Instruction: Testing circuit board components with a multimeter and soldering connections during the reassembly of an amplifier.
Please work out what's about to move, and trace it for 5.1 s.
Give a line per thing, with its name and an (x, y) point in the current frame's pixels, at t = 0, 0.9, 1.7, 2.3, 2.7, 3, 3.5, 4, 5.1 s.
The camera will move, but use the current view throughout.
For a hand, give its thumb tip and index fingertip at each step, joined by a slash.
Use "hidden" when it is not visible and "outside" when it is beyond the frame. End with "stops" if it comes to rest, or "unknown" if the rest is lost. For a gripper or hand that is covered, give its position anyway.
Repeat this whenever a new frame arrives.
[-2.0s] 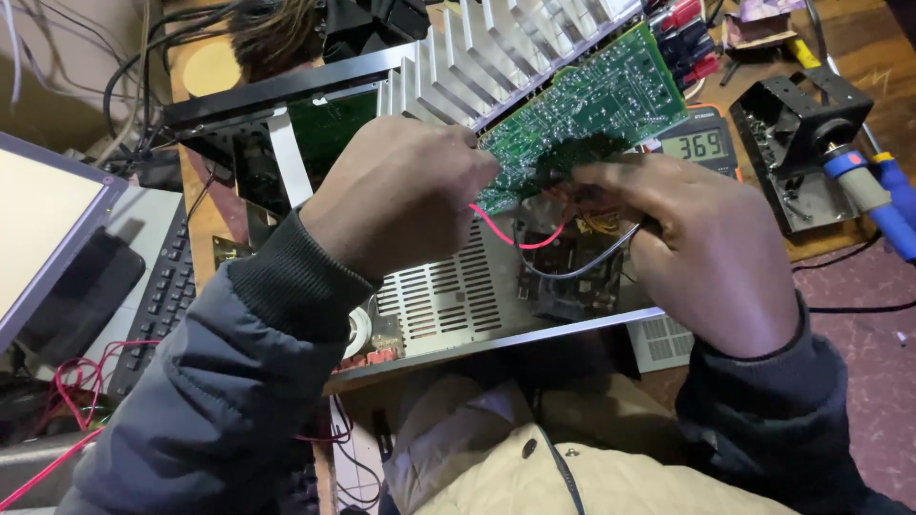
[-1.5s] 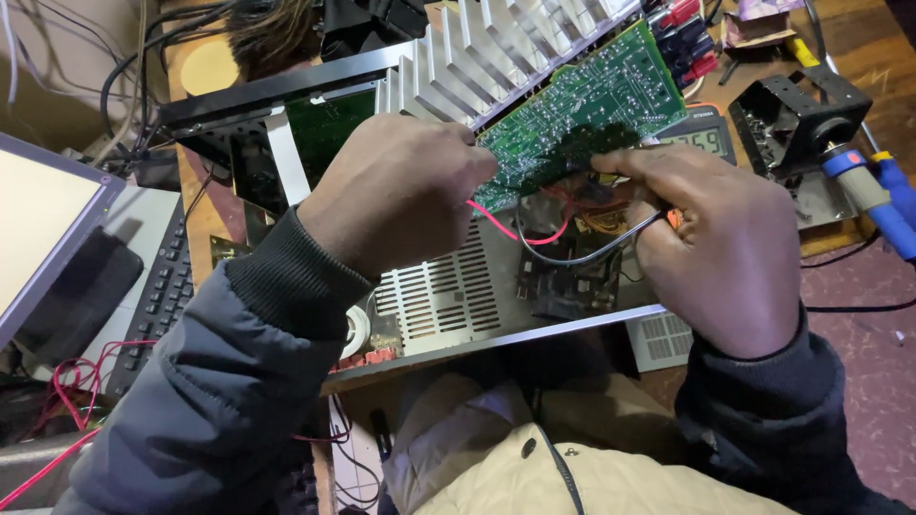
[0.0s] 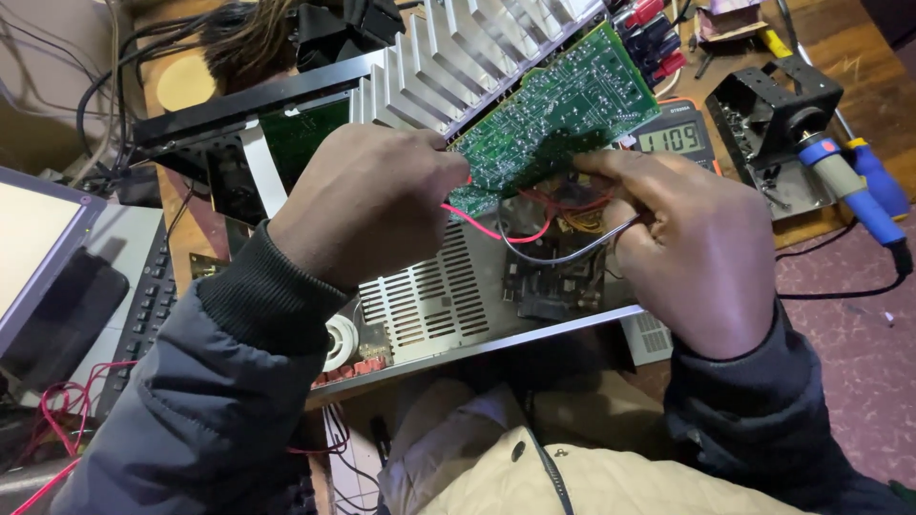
red multimeter probe: (465, 180) (468, 179) (468, 180) (467, 180) (467, 180) (465, 180) (465, 180) (463, 181) (435, 125)
black multimeter probe: (571, 167) (562, 171) (575, 170) (571, 168) (571, 167) (569, 164) (569, 169) (565, 173) (595, 111)
left hand: (408, 196)/(422, 203) (407, 192)/(422, 202) (412, 197)/(426, 199) (404, 195)/(424, 200) (406, 197)/(426, 202) (408, 195)/(423, 201) (408, 188)/(413, 204) (408, 188)/(415, 202) (401, 150)/(437, 132)
right hand: (633, 193)/(587, 158) (622, 205)/(582, 169) (643, 206)/(591, 164) (643, 213)/(589, 162) (657, 218)/(588, 161) (659, 222)/(589, 159) (655, 218)/(589, 166) (659, 226)/(582, 168) (609, 119)/(606, 109)

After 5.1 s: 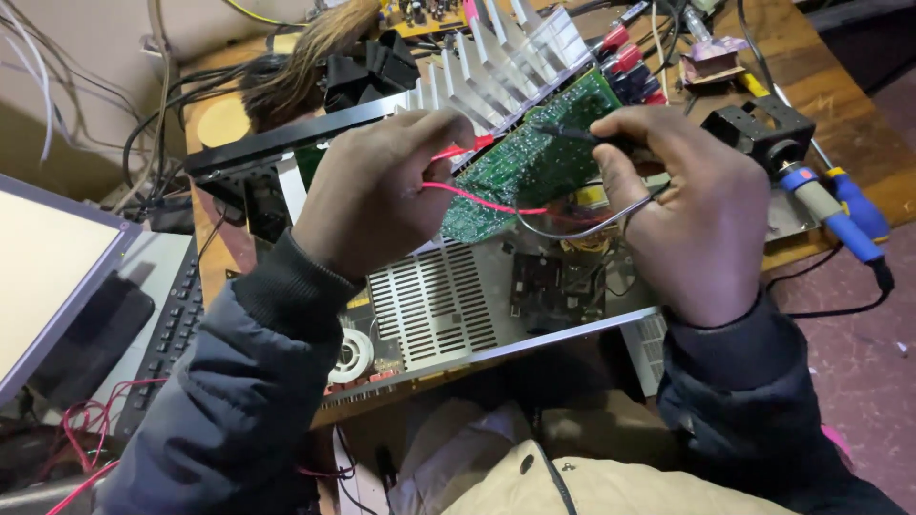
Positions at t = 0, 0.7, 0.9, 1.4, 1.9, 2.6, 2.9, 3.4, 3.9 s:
red multimeter probe: (452, 150) (449, 156) (450, 150) (469, 146) stops
black multimeter probe: (590, 137) (570, 157) (564, 159) (547, 151) (545, 147) (545, 149) (543, 149) (544, 148) (548, 157)
left hand: (423, 172)/(455, 155) (427, 170)/(461, 154) (425, 174)/(455, 153) (457, 152)/(473, 135) (468, 145)/(481, 132) (451, 151)/(476, 134) (443, 151)/(475, 133) (440, 154)/(474, 132) (462, 142)/(469, 143)
right hand: (602, 144)/(599, 136) (582, 179)/(565, 138) (578, 183)/(565, 140) (585, 202)/(552, 142) (580, 207)/(554, 139) (580, 202)/(553, 141) (576, 199)/(552, 141) (578, 201)/(553, 139) (591, 208)/(559, 144)

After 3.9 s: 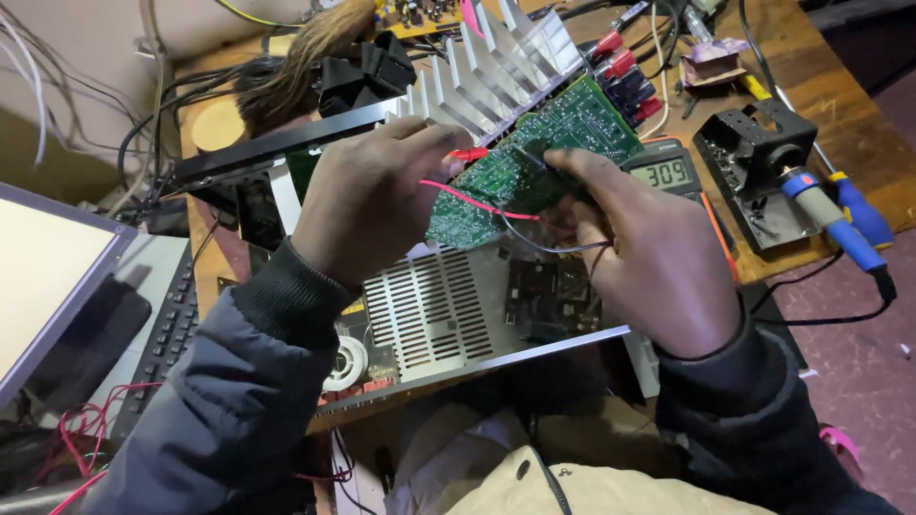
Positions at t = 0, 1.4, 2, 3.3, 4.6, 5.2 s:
black multimeter probe: (544, 166) (675, 73) (573, 95) (566, 96) (561, 100) (560, 103)
left hand: (456, 152)/(464, 152) (440, 168)/(475, 148) (449, 169)/(474, 149) stops
right hand: (588, 218)/(555, 153) (668, 65)/(645, 89) (568, 84)/(571, 77) (570, 91)/(565, 97) (569, 90)/(560, 97) (566, 96)/(557, 100)

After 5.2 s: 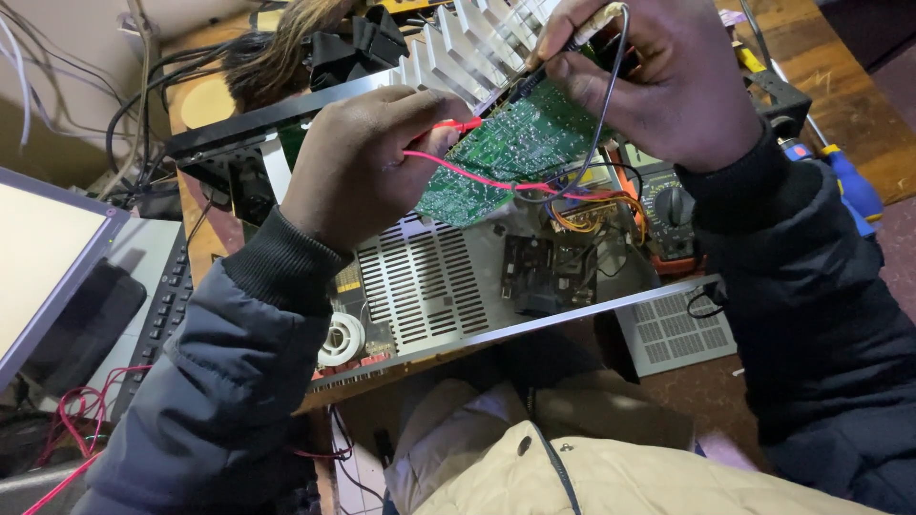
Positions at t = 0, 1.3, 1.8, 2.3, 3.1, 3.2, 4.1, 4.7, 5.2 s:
black multimeter probe: (555, 60) (557, 64) (558, 65) (556, 67) (566, 76) (566, 76) (559, 85) stops
left hand: (446, 133)/(466, 124) (440, 136)/(456, 126) (441, 133)/(457, 128) (442, 136)/(446, 132) (456, 128)/(473, 108) (457, 126)/(471, 109) (452, 130)/(472, 117) stops
right hand: (562, 54)/(553, 57) (567, 69)/(552, 60) (566, 69)/(555, 64) (574, 75)/(556, 64) (563, 76)/(561, 70) (559, 72)/(558, 71) (554, 69)/(566, 70) (549, 74)/(556, 79) (554, 81)/(553, 85)

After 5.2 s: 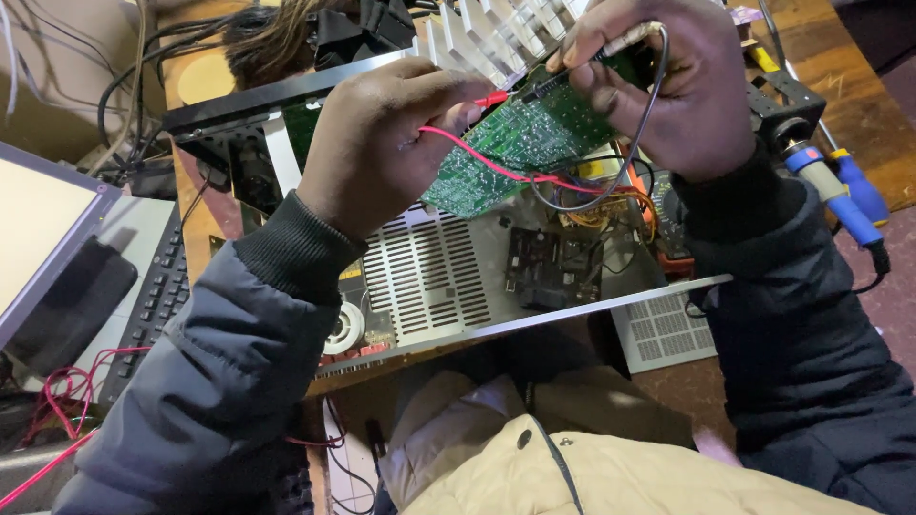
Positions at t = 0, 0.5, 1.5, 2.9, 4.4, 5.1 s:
right hand: (578, 63)/(578, 66) (572, 55)/(580, 61) (579, 47)/(591, 47) (586, 69)/(595, 53) (584, 55)/(599, 51) (591, 49)/(605, 48)

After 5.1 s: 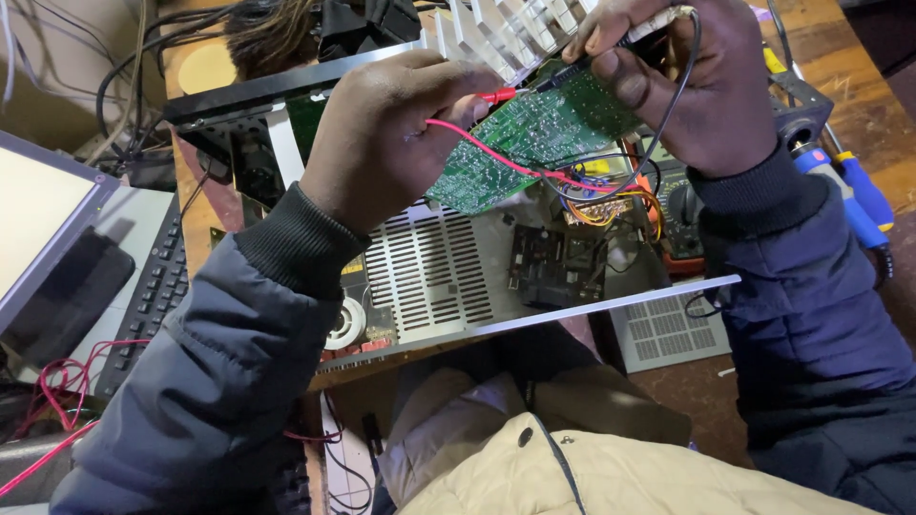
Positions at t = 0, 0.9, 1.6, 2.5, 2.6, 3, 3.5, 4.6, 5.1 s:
black multimeter probe: (594, 57) (592, 55) (620, 32) (533, 152) (532, 149) stops
left hand: (480, 102)/(502, 93) (489, 99)/(500, 92) (489, 96)/(502, 95) (479, 95)/(503, 78) stops
right hand: (601, 47)/(615, 45) (592, 50)/(599, 51) (635, 28)/(625, 10) (530, 242)/(514, 164) (530, 240)/(514, 162) (529, 240)/(516, 155) stops

